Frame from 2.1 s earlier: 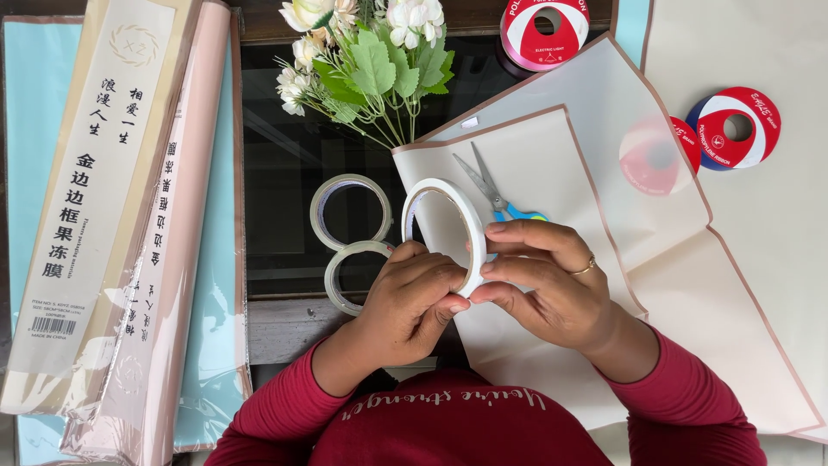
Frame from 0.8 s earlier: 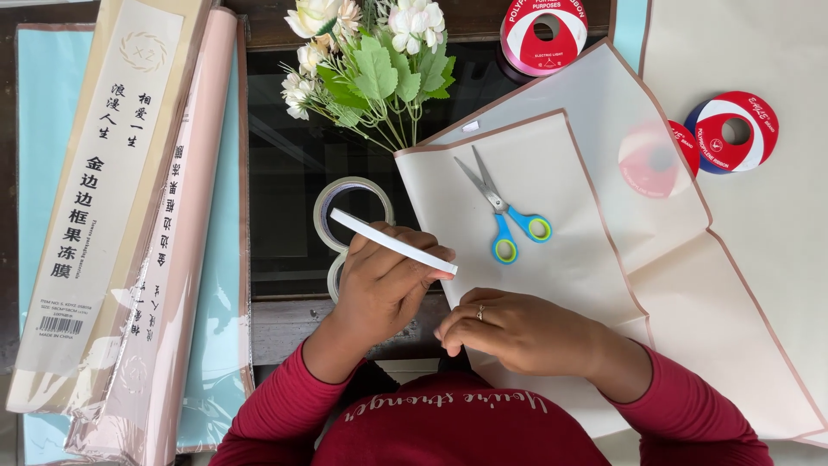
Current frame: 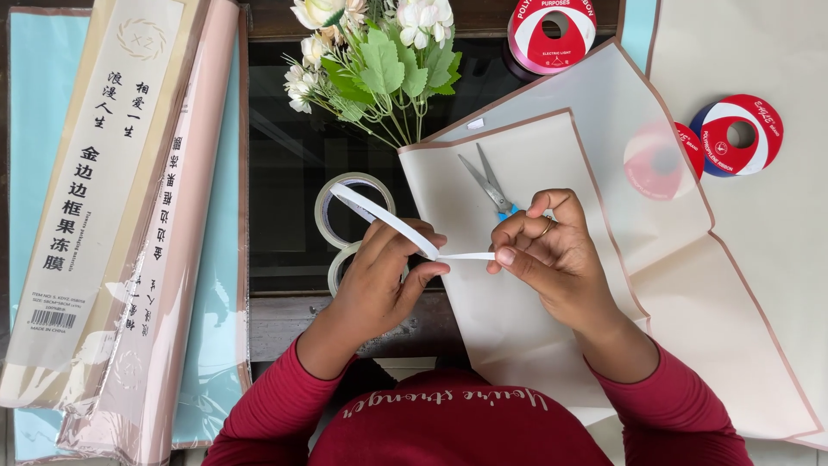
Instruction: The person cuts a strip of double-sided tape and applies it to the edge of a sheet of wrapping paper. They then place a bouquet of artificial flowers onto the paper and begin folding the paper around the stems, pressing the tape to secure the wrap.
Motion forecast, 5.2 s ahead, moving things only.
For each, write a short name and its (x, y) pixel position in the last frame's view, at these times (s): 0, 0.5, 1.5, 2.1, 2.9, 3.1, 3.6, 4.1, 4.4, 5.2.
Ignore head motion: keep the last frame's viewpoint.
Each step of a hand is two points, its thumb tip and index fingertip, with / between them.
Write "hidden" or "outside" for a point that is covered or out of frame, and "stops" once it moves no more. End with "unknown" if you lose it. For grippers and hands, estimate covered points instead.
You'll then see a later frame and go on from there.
white double-sided tape roll: (384, 221) (367, 228) (377, 231) (381, 225) (379, 230) (379, 233) (326, 237) (293, 228) (307, 222) (307, 229)
strip of white double-sided tape: (467, 256) (467, 253) (458, 253) (463, 254) (465, 245) (465, 245) (661, 114) (483, 148) (456, 81) (513, 86)
blue-handled scissors: (503, 205) (503, 205) (503, 205) (503, 205) (503, 205) (503, 205) (503, 205) (503, 205) (503, 205) (546, 164)
left hand: (442, 264)/(443, 241) (423, 261)/(403, 217) (439, 271)/(402, 191) (428, 273)/(403, 196) (424, 271)/(410, 228) (424, 271)/(395, 267) (370, 268)/(334, 198) (335, 249)/(320, 221) (342, 230)/(306, 208) (488, 291)/(481, 250)
right hand: (505, 254)/(532, 218) (521, 249)/(543, 211) (474, 236)/(497, 241) (492, 245)/(499, 225) (529, 218)/(569, 209) (514, 216)/(511, 224) (724, 102)/(722, 110) (526, 164)/(559, 115) (499, 160)/(561, 56) (543, 176)/(631, 84)

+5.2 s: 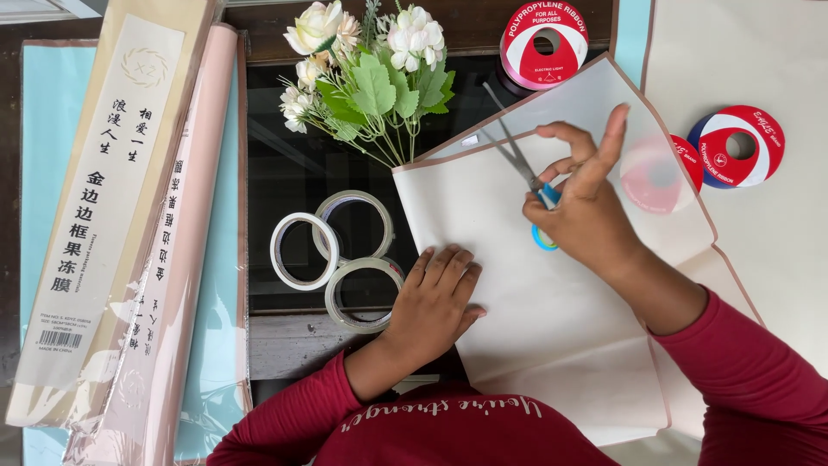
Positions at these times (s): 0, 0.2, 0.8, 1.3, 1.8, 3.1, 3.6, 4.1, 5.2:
strip of white double-sided tape: (501, 110) (556, 45) hidden hidden (726, 229) (692, 172) (626, 223) (614, 173) (452, 112)
blue-handled scissors: (537, 185) (585, 113) (549, 48) stops
translucent pale pink wrapping sheet: (582, 263) (582, 263) (582, 263) (608, 295) (641, 315) (631, 270) (590, 283) (580, 294) (545, 282)
artificial flower bouquet: (369, 84) (369, 84) (369, 84) (369, 84) (369, 84) (369, 84) (347, 104) (354, 109) (376, 111)
left hand: (483, 311)/(475, 270) (488, 311)/(475, 268) (484, 309)/(471, 266) (495, 305)/(478, 256) (510, 370)/(487, 318) (451, 210)/(441, 158) (413, 225)/(414, 200) (416, 222)/(424, 190) (355, 242)/(362, 238)
right hand: (535, 196)/(616, 108) (573, 121)/(685, 17) (539, 71)/outside (612, 323)/(609, 323) (683, 313)/outside (651, 226)/(796, 202) (597, 280)/(707, 246) (590, 237)/(708, 179) (435, 201)/(528, 106)

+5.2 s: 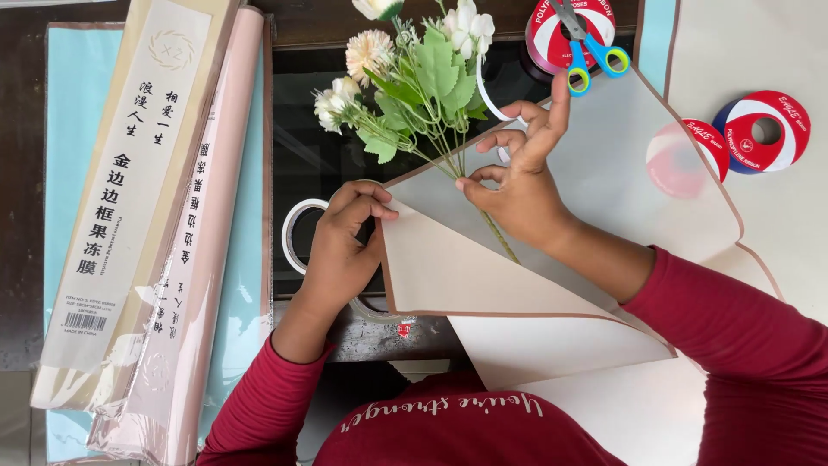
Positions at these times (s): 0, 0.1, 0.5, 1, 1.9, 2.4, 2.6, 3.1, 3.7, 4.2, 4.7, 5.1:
strip of white double-sided tape: (485, 93) (503, 121) (497, 197) (533, 177) (612, 131) (673, 90) (663, 74) (695, 158) (587, 173) (496, 185) (519, 130) (491, 147)
translucent pale pink wrapping sheet: (582, 259) (584, 262) (596, 267) (588, 261) (595, 268) (618, 260) (618, 257) (622, 255) (627, 253) (625, 245) stops
artificial flower bouquet: (411, 91) (426, 104) (441, 143) (439, 124) (451, 123) (439, 114) (423, 115) (408, 118) (406, 114) (404, 103) stops
left hand: (386, 223)/(394, 218) (393, 217)/(392, 216) (408, 212)/(406, 205) (505, 277)/(512, 256) (509, 192)/(541, 173) (521, 227)/(535, 116) (493, 192)/(505, 124) (483, 157)/(479, 129) (446, 156)/(472, 149) (480, 163)/(464, 149) (445, 155)/(449, 159) (468, 151)/(450, 152)
right hand: (463, 184)/(564, 85) (488, 206)/(601, 110) (467, 247)/(551, 177) (545, 206)/(610, 164) (585, 187)/(715, 123) (653, 138)/(808, 113) (619, 146)/(780, 94) (678, 225)/(792, 183) (555, 245)/(646, 222) (505, 243)/(575, 222) (550, 145)/(569, 120) (514, 155)/(529, 143)

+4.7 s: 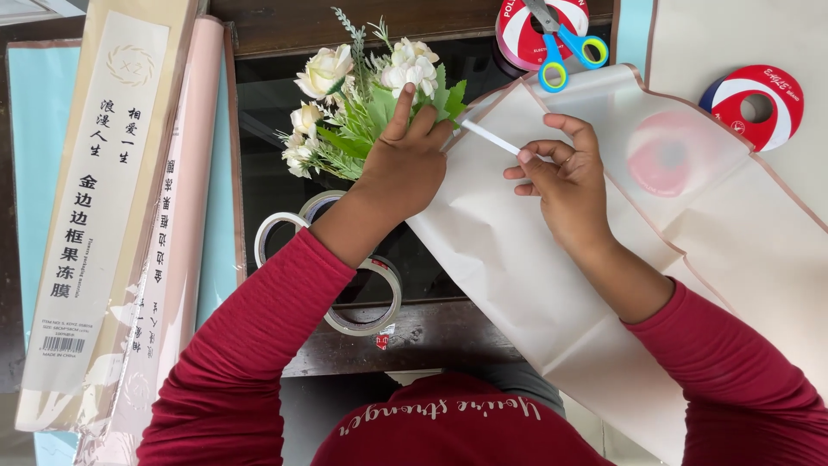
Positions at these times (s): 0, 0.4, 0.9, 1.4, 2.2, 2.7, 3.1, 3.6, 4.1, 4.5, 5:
strip of white double-sided tape: (492, 137) (465, 155) (464, 155) (464, 158) (465, 184) (449, 184) (448, 175) (446, 162) (451, 156) (452, 161) (459, 156)
artificial flower bouquet: (369, 110) (369, 113) (365, 111) (366, 108) (363, 102) (353, 102) (344, 108) (375, 103) (390, 118) (371, 110) (371, 110)
left hand: (420, 163)/(426, 167) (443, 159)/(425, 159) (430, 176)/(437, 159) (434, 176)/(435, 160) (418, 141)/(421, 148) (410, 139)/(432, 140) (415, 147)/(414, 157) (396, 118)/(357, 30) (383, 166)/(382, 133) (384, 138)/(374, 114) (396, 204)/(381, 205)
right hand: (524, 153)/(544, 125) (489, 162)/(506, 149) (497, 165)/(514, 162) (490, 165)/(506, 166) (490, 204)/(495, 205) (478, 219)/(469, 198) (475, 206)/(466, 189) (479, 213)/(469, 192) (487, 213)/(476, 190) (492, 220)/(475, 194) (496, 219)/(478, 189)

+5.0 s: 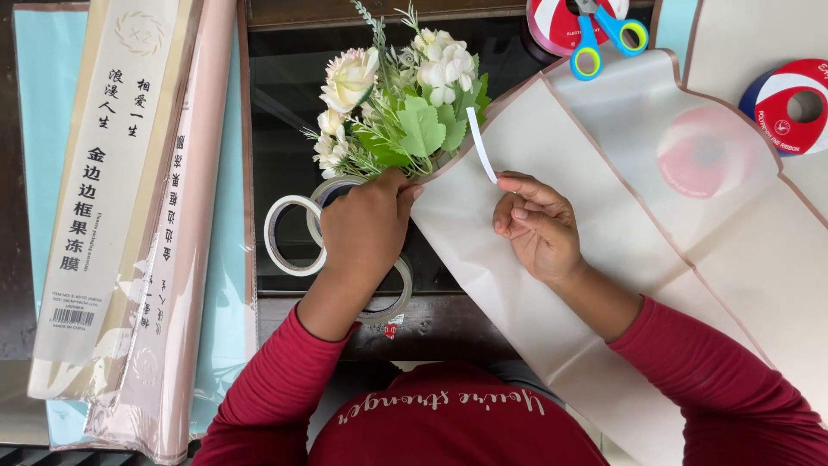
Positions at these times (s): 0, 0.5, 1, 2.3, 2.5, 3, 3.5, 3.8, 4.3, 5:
strip of white double-sided tape: (481, 146) (511, 136) (505, 150) (480, 169) (481, 169) (482, 172) stops
left hand: (413, 194)/(398, 194) (501, 247)/(487, 192) (515, 263)/(487, 199) (515, 259)/(481, 196) stops
right hand: (516, 214)/(499, 182) (539, 200)/(523, 168) (529, 185)/(528, 172) (510, 186)/(506, 176) (509, 183)/(504, 174) (517, 204)/(508, 183) (525, 201)/(526, 183) (545, 201)/(551, 178) (560, 213)/(563, 182) (523, 193)/(524, 167)

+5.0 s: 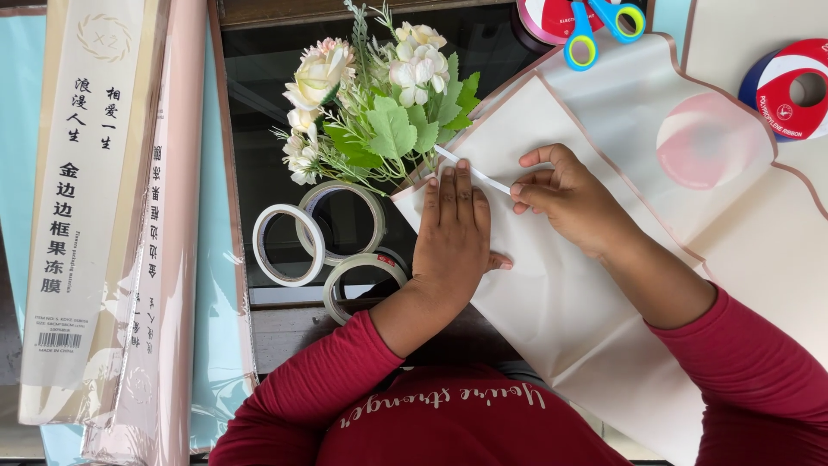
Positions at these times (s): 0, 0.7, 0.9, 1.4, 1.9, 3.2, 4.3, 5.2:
strip of white double-sided tape: (479, 175) (479, 173) (475, 173) (438, 151) hidden (468, 169) (478, 176) (479, 176)
translucent pale pink wrapping sheet: (616, 243) (612, 244) (614, 245) (608, 236) (607, 233) (616, 235) (624, 260) (622, 258)
left hand: (510, 261)/(474, 191) (507, 263)/(482, 182) (508, 265)/(484, 182) (506, 263)/(483, 182) (508, 264)/(483, 182) (563, 283)/(528, 213) (509, 259)/(515, 208) (509, 259)/(516, 209)
right hand: (520, 193)/(521, 165) (540, 193)/(532, 156) (538, 207)/(513, 199) (494, 165)/(448, 153) (486, 162)/(438, 145) (485, 152)/(440, 157) (533, 211)/(541, 206) (536, 203)/(542, 198)

